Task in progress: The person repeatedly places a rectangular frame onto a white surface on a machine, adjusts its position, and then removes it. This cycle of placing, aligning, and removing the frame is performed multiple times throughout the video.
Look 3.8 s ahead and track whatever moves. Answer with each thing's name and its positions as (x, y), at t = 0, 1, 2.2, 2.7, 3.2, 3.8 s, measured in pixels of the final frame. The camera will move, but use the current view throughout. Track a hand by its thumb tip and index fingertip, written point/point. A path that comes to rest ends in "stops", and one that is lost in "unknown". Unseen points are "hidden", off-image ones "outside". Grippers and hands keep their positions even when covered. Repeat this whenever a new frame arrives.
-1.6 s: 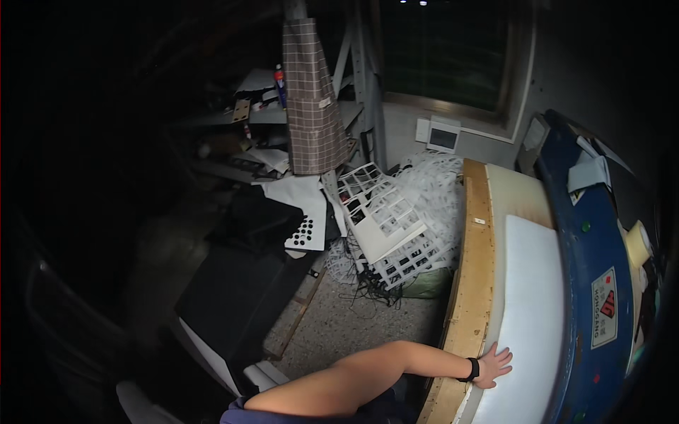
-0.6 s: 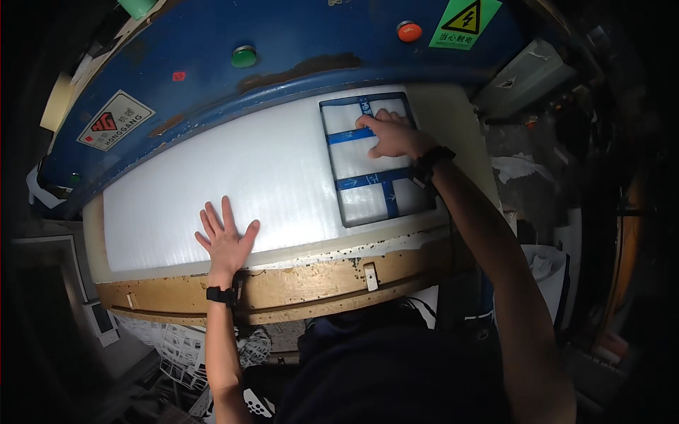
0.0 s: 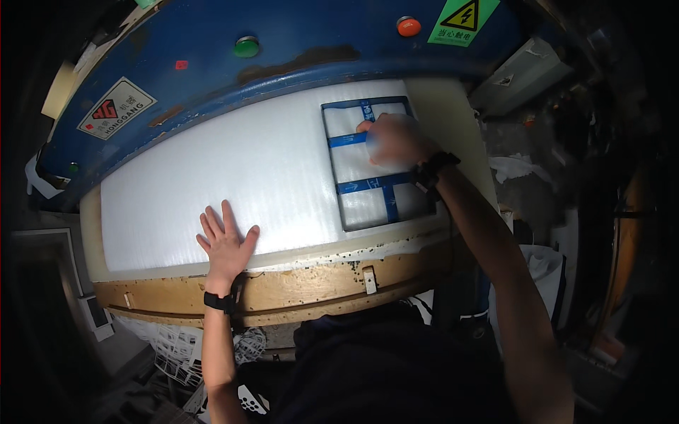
blue rectangular cutting die frame: (378, 162) (379, 156) (389, 157) (419, 180) (405, 222) (301, 186)
right hand: (374, 164)/(361, 134) (371, 144)/(369, 131) (384, 133)/(380, 127) (424, 161)/(427, 157) (404, 185)/(397, 185) (294, 166)/(289, 164)

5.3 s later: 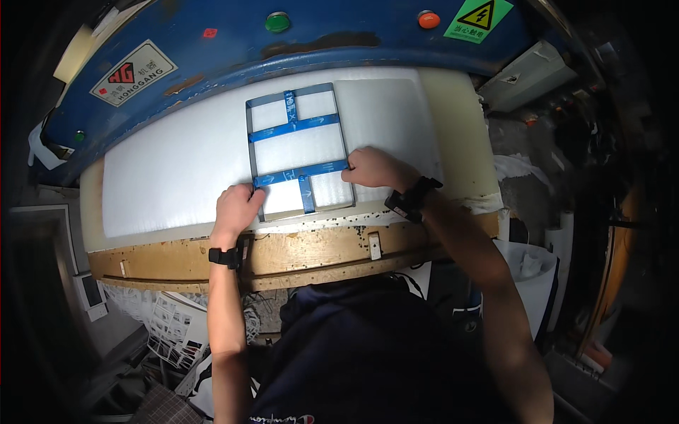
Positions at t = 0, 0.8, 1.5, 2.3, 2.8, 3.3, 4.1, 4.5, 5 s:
blue rectangular cutting die frame: (299, 152) (288, 142) (295, 142) (293, 141) stops
left hand: (261, 191)/(252, 203) (245, 179)/(241, 191) (254, 178)/(249, 190) (252, 186)/(248, 205) (256, 186)/(250, 203) (251, 183)/(246, 199) (253, 183)/(247, 199) (252, 185)/(246, 200) (249, 186)/(241, 201)
right hand: (345, 174)/(360, 174) (335, 160)/(348, 165) (338, 164)/(350, 168) (337, 163)/(355, 166) (340, 165)/(350, 168) (339, 161)/(350, 166) (337, 164)/(351, 167) stops

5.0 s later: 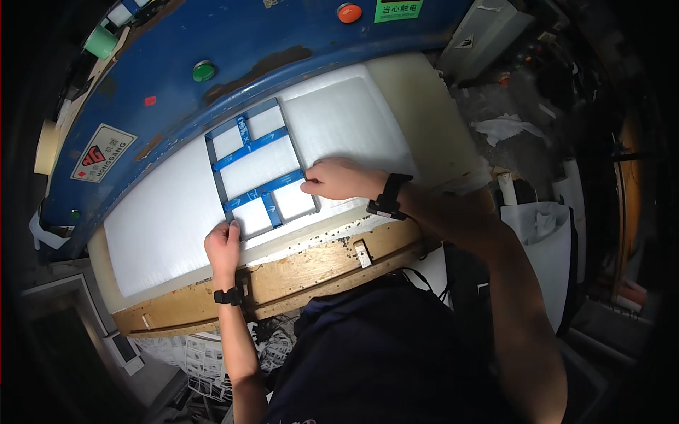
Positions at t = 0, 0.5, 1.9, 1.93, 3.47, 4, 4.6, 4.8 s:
blue rectangular cutting die frame: (258, 169) (262, 166) (262, 168) (262, 167) (265, 170) (280, 215) hidden hidden
wooden sliding tray with cutting board: (295, 275) (295, 275) (295, 275) (295, 275) (285, 266) (263, 250) (246, 251) (225, 259)
white foam sheet: (253, 175) (253, 175) (253, 175) (253, 175) (250, 182) (232, 200) hidden hidden
left hand: (234, 220)/(230, 236) (239, 219)/(235, 238) (238, 221)/(238, 239) (238, 220)/(237, 239) (261, 316)/(247, 301) (259, 299)/(242, 290) (255, 294)/(237, 287) (248, 302)/(235, 291)
right hand: (307, 184)/(322, 185) (304, 182)/(326, 181) (310, 179)/(325, 184) (310, 179)/(325, 184) (410, 271)/(402, 257) (404, 260)/(398, 241) stops

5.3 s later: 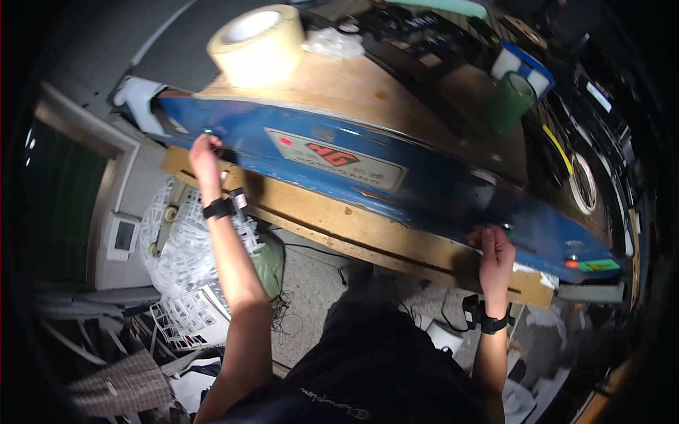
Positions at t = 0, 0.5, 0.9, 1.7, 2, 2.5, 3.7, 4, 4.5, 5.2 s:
blue rectangular cutting die frame: hidden hidden hidden hidden (450, 251) (441, 276) (435, 289) (436, 288) (436, 289) (435, 294)
wooden sliding tray with cutting board: (345, 223) (345, 223) (345, 223) (382, 245) (372, 283) (355, 331) (329, 346) stops
white foam sheet: hidden hidden hidden (392, 211) (391, 234) (389, 264) (363, 266) stops
left hand: (202, 135)/(213, 140) (237, 165)/(248, 173) (236, 161)/(244, 168) (352, 258)/(353, 245) (339, 307)/(336, 293) (320, 359)/(318, 345) (359, 319)/(361, 296) (372, 330)/(379, 305) stops
right hand: (489, 228)/(478, 231) (477, 256)/(477, 256) (469, 269)/(471, 261) (442, 290)/(450, 278) (426, 330)/(434, 320) (410, 382)/(414, 369) (428, 280)/(431, 257) (428, 272)/(436, 261) (428, 274)/(432, 262) (426, 278)/(432, 270)

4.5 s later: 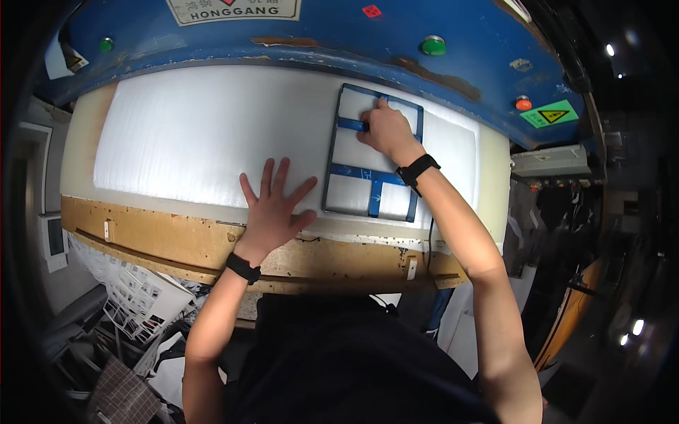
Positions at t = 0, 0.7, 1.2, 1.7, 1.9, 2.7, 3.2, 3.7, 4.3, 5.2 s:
blue rectangular cutting die frame: (376, 152) (374, 157) (378, 152) (405, 154) (427, 158) (408, 178) (321, 158) (288, 151) (286, 144) (286, 138)
right hand: (363, 135)/(365, 123) (362, 140)/(367, 131) (368, 137)/(372, 121) (409, 133)/(413, 124) (429, 135)/(432, 123) (403, 158)/(408, 141) (297, 141)/(305, 130) (270, 131)/(280, 121) (295, 121)/(301, 106) (325, 175)/(336, 182)

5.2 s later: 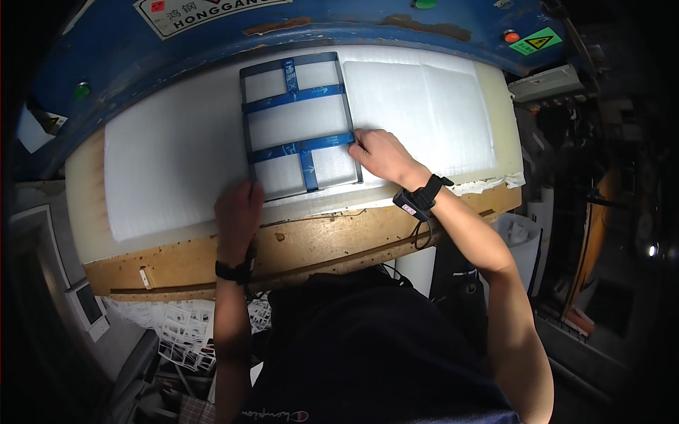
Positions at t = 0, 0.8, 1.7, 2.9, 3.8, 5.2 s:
wooden sliding tray with cutting board: (308, 242) (308, 242) (308, 242) (308, 242) (310, 242) (280, 204)
white foam sheet: (302, 129) (302, 129) (302, 129) (302, 129) (302, 129) (276, 150)
left hand: (259, 183)/(249, 197) (258, 180)/(249, 193) (256, 182)/(248, 192) (254, 182)/(247, 190) (238, 291)/(230, 281) (240, 265)/(228, 255)
right hand: (351, 147)/(361, 151) (350, 143)/(357, 146) (349, 146)/(357, 148) (348, 147)/(357, 149) (394, 243)/(399, 234) (381, 254)/(392, 224)

